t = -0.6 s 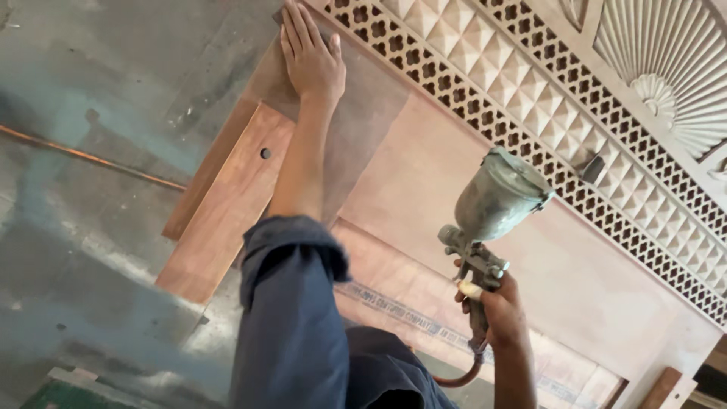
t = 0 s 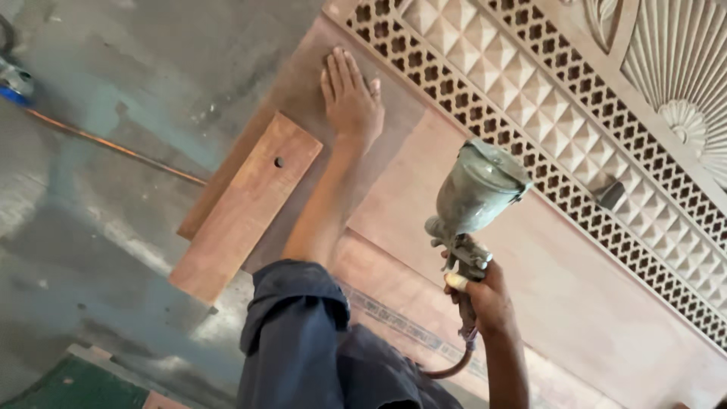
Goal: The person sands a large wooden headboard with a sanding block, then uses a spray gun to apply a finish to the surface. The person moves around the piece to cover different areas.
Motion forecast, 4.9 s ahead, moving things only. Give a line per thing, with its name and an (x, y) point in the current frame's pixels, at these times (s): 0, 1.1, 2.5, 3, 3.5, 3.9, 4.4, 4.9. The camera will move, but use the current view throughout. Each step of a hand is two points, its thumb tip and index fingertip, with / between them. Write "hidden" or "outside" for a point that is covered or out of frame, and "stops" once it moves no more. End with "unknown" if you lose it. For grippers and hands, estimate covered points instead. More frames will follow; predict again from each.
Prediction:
metal spray gun with cup: (463, 222) (411, 90) (328, 231) (325, 344) (230, 345) (182, 125) (176, 98) (226, 254)
small sanding pad: (338, 68) (329, 81) (201, 129) (194, 147) (188, 163) (243, 69) (192, 157) (171, 178)
orange air hose: (445, 373) (421, 312) (285, 386) outside (65, 399) (117, 293) (104, 270) (138, 362)
left hand: (365, 62)/(331, 35) (371, 91)/(338, 66) (207, 157)/(218, 130) (150, 198)/(155, 166) (176, 204)/(202, 165) (238, 107)/(256, 73) (171, 203)/(193, 169) (155, 200)/(180, 188)
right hand: (446, 277)/(446, 252) (410, 163)/(407, 139) (310, 308)/(331, 254) (283, 398)/(314, 353) (166, 382)/(220, 348) (166, 193)/(185, 153) (149, 167)/(169, 139) (187, 301)/(209, 282)

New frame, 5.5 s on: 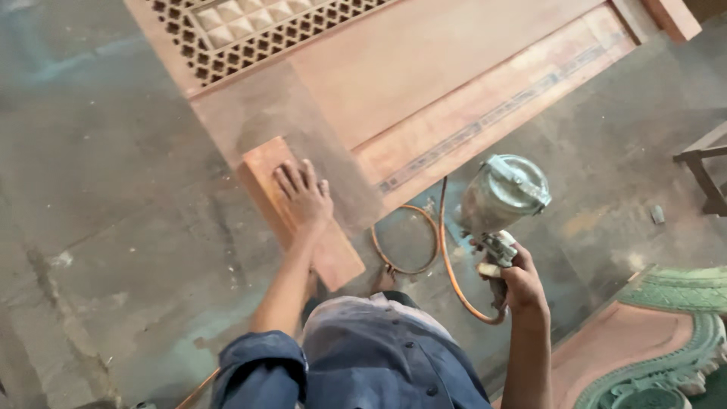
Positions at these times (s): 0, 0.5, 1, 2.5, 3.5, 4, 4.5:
metal spray gun with cup: (495, 224) (557, 190) (541, 82) (646, 9) (662, 19) (667, 24) (668, 29)
small sanding pad: (291, 176) (327, 184) (418, 82) (413, 45) (530, 37) (520, 54) (487, 83)
orange air hose: (458, 293) (489, 263) (529, 174) (640, 100) (629, 120) (642, 117) (640, 121)
left hand: (323, 182)/(305, 162) (354, 184)/(334, 168) (438, 96)/(423, 72) (466, 18)/(444, 12) (531, 38)/(517, 17) (547, 64)/(525, 46) (511, 94)/(495, 78)
right hand: (481, 270)/(479, 242) (543, 225)/(539, 220) (532, 119)/(529, 111) (653, 40)/(639, 40) (659, 51)/(648, 49) (670, 57)/(658, 50) (668, 60)/(653, 54)

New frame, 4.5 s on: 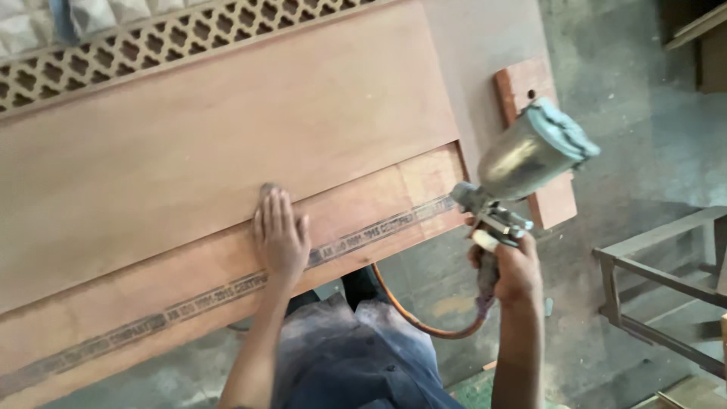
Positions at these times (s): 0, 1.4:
metal spray gun with cup: (505, 191) (99, 203)
orange air hose: (415, 323) (164, 352)
left hand: (308, 213)/(287, 191) outside/(296, 403)
right hand: (488, 239)/(477, 220) (143, 229)/(132, 234)

